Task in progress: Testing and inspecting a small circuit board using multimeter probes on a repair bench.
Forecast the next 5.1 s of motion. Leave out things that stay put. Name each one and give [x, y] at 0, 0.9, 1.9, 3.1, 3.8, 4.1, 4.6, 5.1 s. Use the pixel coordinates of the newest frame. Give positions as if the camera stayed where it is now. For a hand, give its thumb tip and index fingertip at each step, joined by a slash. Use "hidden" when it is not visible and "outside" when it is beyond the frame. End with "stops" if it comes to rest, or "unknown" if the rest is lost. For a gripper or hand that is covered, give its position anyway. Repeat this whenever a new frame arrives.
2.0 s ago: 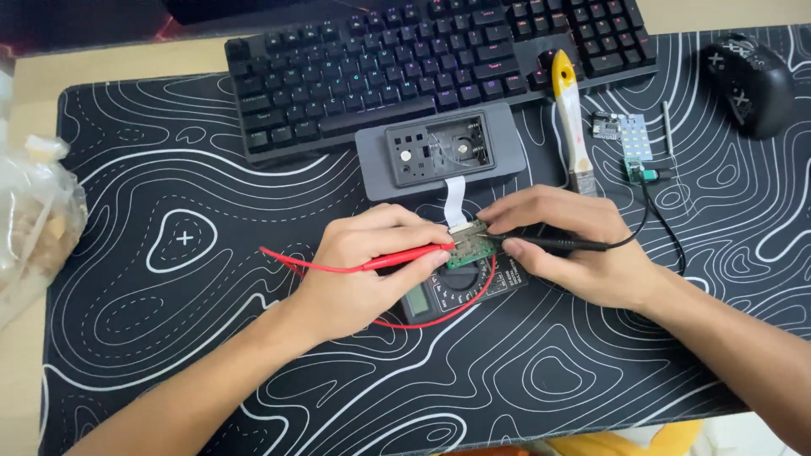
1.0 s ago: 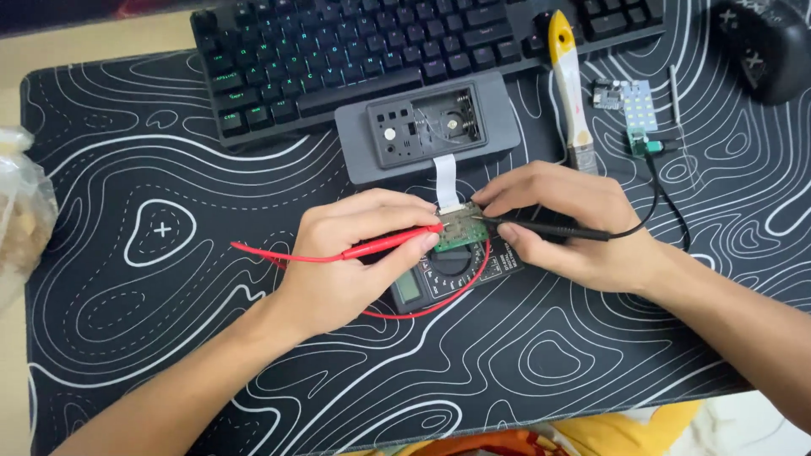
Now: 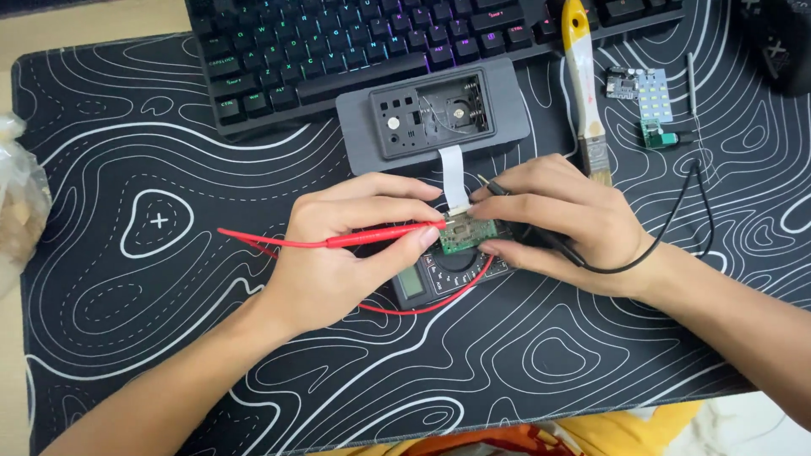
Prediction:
red multimeter probe: [383, 234] [388, 250] [408, 268] [409, 258] stops
black multimeter probe: [537, 228] [535, 230] [537, 222] [569, 219] [564, 220] [561, 215] [554, 195] [554, 191]
left hand: [429, 233]/[439, 219] [436, 243]/[444, 231] [444, 250]/[455, 238] [445, 247]/[454, 231] stops
right hand: [487, 250]/[477, 210] [481, 247]/[471, 212] [486, 245]/[476, 201] [505, 218]/[500, 211] [504, 219]/[500, 213] [502, 218]/[501, 205] [506, 217]/[495, 200] [504, 214]/[497, 197]

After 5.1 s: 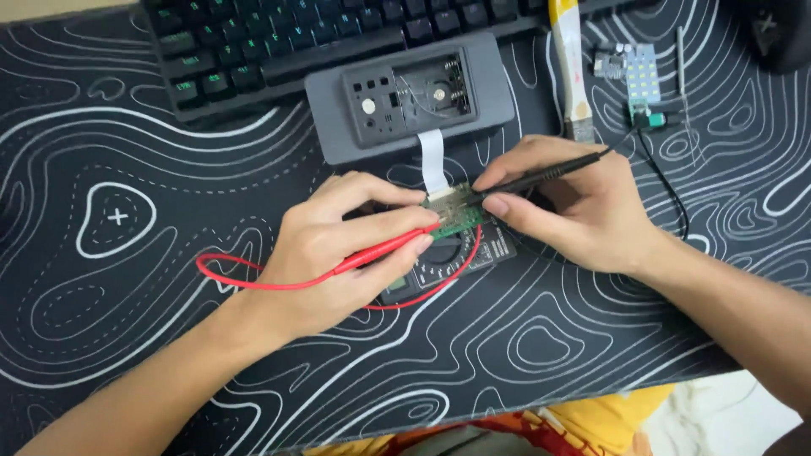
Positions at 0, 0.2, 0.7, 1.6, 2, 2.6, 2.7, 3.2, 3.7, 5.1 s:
black multimeter probe: [540, 176] [544, 175] [549, 184] [548, 187] [533, 195] [546, 184] stops
right hand: [488, 201]/[480, 183] [491, 200]/[487, 180] [499, 206]/[494, 176] [499, 208]/[492, 183] [493, 218]/[481, 192] [502, 204]/[492, 181] [502, 204]/[494, 181] [503, 201]/[498, 182] [501, 205]/[495, 181] [497, 204]/[490, 178]

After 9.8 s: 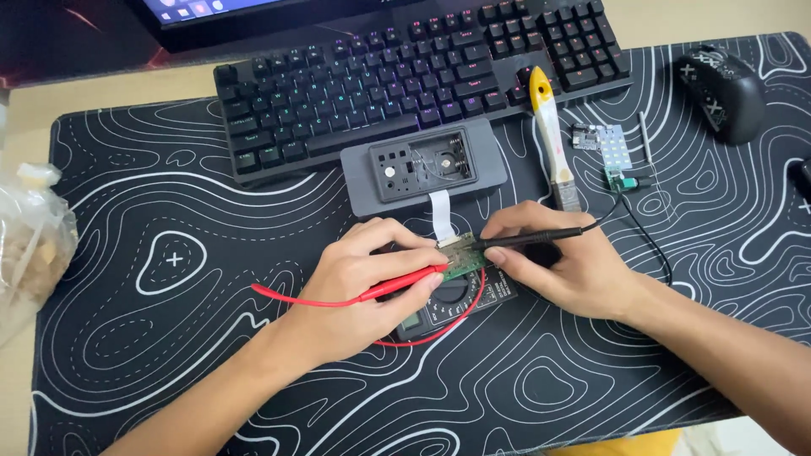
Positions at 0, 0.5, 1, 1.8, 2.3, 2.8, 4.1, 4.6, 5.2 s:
black multimeter probe: [530, 237] [529, 237] [528, 236] [567, 209] [764, 65] [738, 59] [735, 59] [734, 59] [742, 74]
black computer mouse: [721, 94] [721, 94] [721, 94] [721, 94] [715, 78] [701, 84] [701, 87] [700, 86] [694, 94]
right hand: [493, 256]/[484, 234] [492, 255]/[483, 237] [492, 253]/[484, 234] [522, 223]/[517, 207] [689, 88]/[727, 39] [682, 93]/[697, 54] [682, 96]/[693, 65] [681, 97]/[693, 63] [687, 80]/[705, 49]

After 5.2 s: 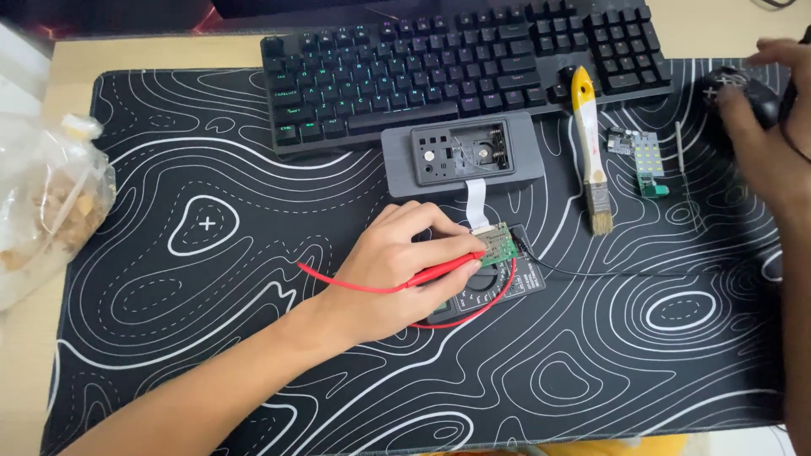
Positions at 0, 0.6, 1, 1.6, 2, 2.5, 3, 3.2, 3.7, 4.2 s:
red multimeter probe: [442, 269] hidden hidden [430, 317] [448, 286] [450, 280] stops
black multimeter probe: [791, 89] [325, 342] [332, 320] [431, 260] [594, 214] [588, 232] [587, 238] [586, 236] [584, 239] [577, 243]
small green circuit board with ribbon cable: [495, 244] [501, 232] [500, 235] [498, 241] [497, 246] [502, 246] [502, 246] [505, 245] [510, 246] [517, 249]
left hand: [474, 265]/[486, 252] [521, 254]/[505, 256] [528, 222]/[516, 222] [475, 271]/[498, 244] [479, 266]/[483, 257] [480, 267]/[489, 255] stops
right hand: [733, 91]/[756, 61] [305, 352]/[349, 354] [289, 359]/[328, 355] [426, 294]/[378, 243] [559, 221]/[547, 212] [548, 239]/[536, 233] [543, 243]/[532, 237] [545, 241]/[533, 237] [542, 249]/[529, 235] [555, 256]/[537, 239]

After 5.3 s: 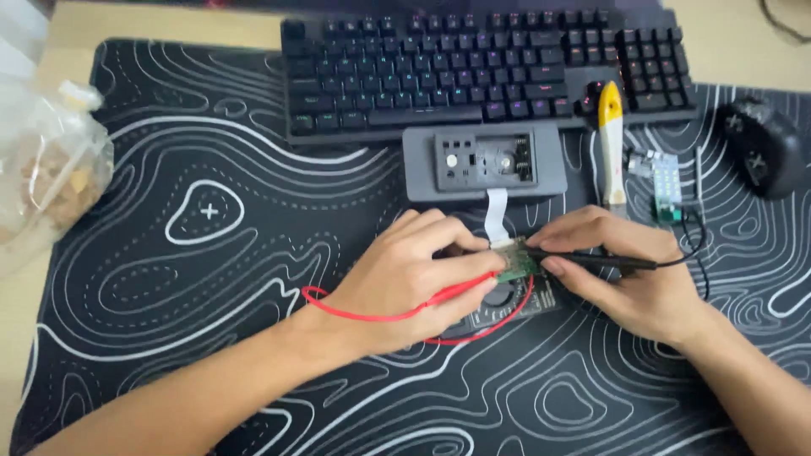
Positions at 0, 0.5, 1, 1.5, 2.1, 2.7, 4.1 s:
red multimeter probe: [461, 288] [465, 282] [463, 281] [465, 283] [454, 272] [454, 272] [464, 281]
right hand: [549, 264]/[544, 251] [548, 263]/[542, 250] [545, 265]/[542, 250] [541, 259]/[538, 246] [535, 271]/[533, 255] [536, 262]/[528, 248] [547, 268]/[534, 247]

